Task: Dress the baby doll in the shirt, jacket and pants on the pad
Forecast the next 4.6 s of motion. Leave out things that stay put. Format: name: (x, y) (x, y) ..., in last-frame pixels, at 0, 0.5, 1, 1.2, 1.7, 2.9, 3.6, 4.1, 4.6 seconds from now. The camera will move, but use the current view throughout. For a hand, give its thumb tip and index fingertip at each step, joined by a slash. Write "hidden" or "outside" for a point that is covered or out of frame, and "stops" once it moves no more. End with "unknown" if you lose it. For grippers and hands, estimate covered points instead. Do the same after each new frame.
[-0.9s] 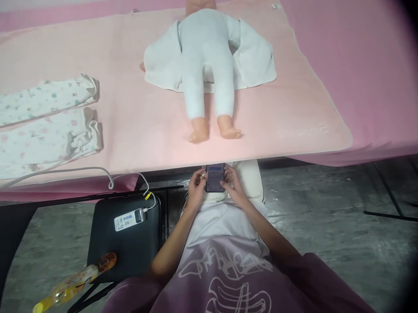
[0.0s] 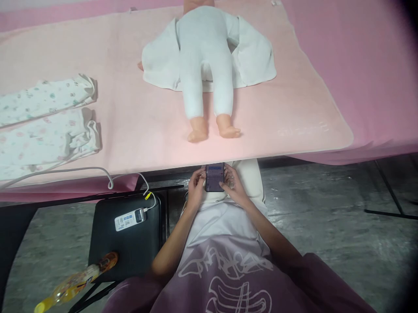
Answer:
baby doll: (204, 43) (204, 43) (204, 43) (204, 43) (204, 43) (204, 43) (202, 46) (202, 57) hidden
white baby shirt with green print: (246, 59) (246, 59) (246, 59) (246, 59) (246, 59) (246, 59) (241, 74) (173, 80) (175, 79)
left hand: (205, 174)/(206, 170) (209, 173)/(206, 169) (206, 172)/(206, 170) (204, 172)/(207, 171) (205, 173)/(206, 170) (168, 64)/(182, 66) (192, 12)/(183, 26) (175, 34)/(177, 35) (170, 35)/(170, 37)
right hand: (219, 182)/(224, 164) (222, 180)/(224, 164) (220, 182)/(224, 164) (222, 176)/(224, 165) (226, 172)/(225, 167) (266, 88)/(264, 95) (214, 19)/(208, 10) (176, 41)/(178, 30) unknown

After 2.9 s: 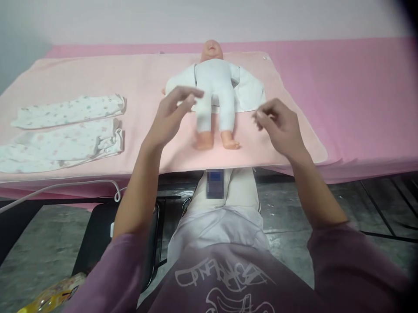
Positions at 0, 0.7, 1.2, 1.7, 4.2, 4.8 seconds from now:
white baby shirt with green print: (244, 91) (241, 102) (187, 102) (188, 101) (242, 96) (235, 96)
left hand: (197, 97)/(203, 98) (208, 62)/(200, 68) (192, 72)/(194, 73) (188, 73)/(189, 74) unknown
right hand: (257, 114)/(256, 119) (223, 66)/(218, 60) (193, 77)/(196, 71) unknown

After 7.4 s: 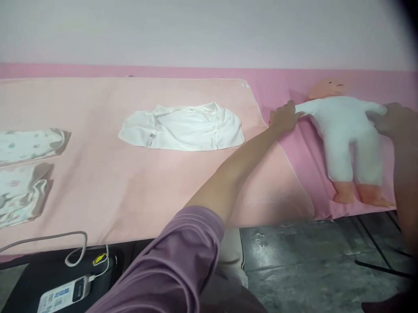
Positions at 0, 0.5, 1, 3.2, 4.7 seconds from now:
baby doll: (346, 124) (337, 119) (334, 129) stops
smartphone: (186, 244) (186, 244) (186, 244) (182, 238) (175, 253)
left hand: (310, 109)/(299, 109) (282, 115)/(282, 109) unknown

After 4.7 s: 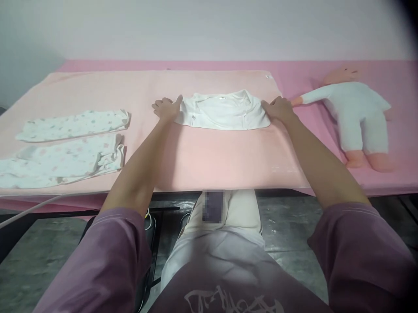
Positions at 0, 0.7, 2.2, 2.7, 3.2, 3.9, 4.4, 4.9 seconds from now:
white baby shirt with green print: (221, 112) (221, 111) (237, 60) (253, 45) (239, 96) (244, 90) (236, 75) (219, 51)
left hand: (186, 94)/(174, 104) (183, 99)/(177, 98) (187, 1)/(189, 5) outside outside (243, 8)/(203, 27) outside outside

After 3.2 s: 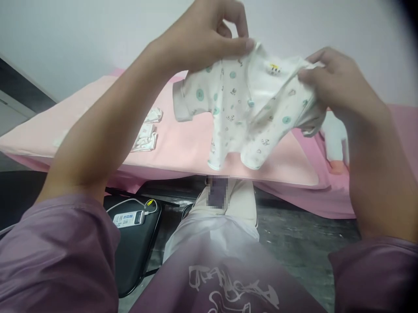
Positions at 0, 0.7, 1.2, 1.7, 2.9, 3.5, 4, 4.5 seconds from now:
white baby shirt with green print: (251, 104) (255, 102) (251, 93) (245, 79) (128, 112) (129, 111) (139, 110) (139, 110)
left hand: (252, 51)/(238, 56) (260, 65)/(240, 69) (268, 36)/(245, 51) (270, 42)/(263, 39) (110, 100)/(91, 110) (113, 113)/(104, 123) unknown
right hand: (297, 71)/(301, 73) (297, 67)/(300, 64) (282, 49)/(292, 71) (277, 59)/(283, 41) (154, 103)/(162, 98) (189, 114)/(184, 112) (214, 146)/(212, 146) (226, 209)/(229, 213)

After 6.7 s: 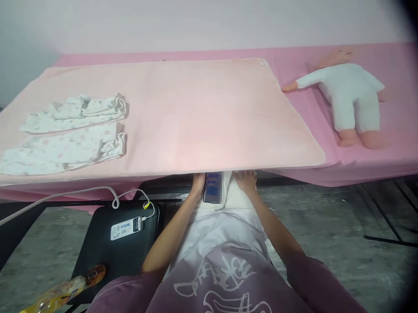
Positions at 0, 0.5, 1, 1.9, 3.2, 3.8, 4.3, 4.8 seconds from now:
white baby jacket with pink print: (73, 145) (73, 145) (73, 145) (73, 145) (78, 148) (85, 147) hidden hidden
left hand: (207, 165)/(210, 166) (209, 166)/(210, 167) (211, 175)/(208, 172) unknown
right hand: (237, 174)/(242, 171) (236, 169)/(243, 168) (236, 169)/(243, 168) (236, 170)/(243, 169) (237, 170)/(244, 169) (244, 177)/(244, 173) (214, 207)/(253, 169) (296, 157)/(280, 118)

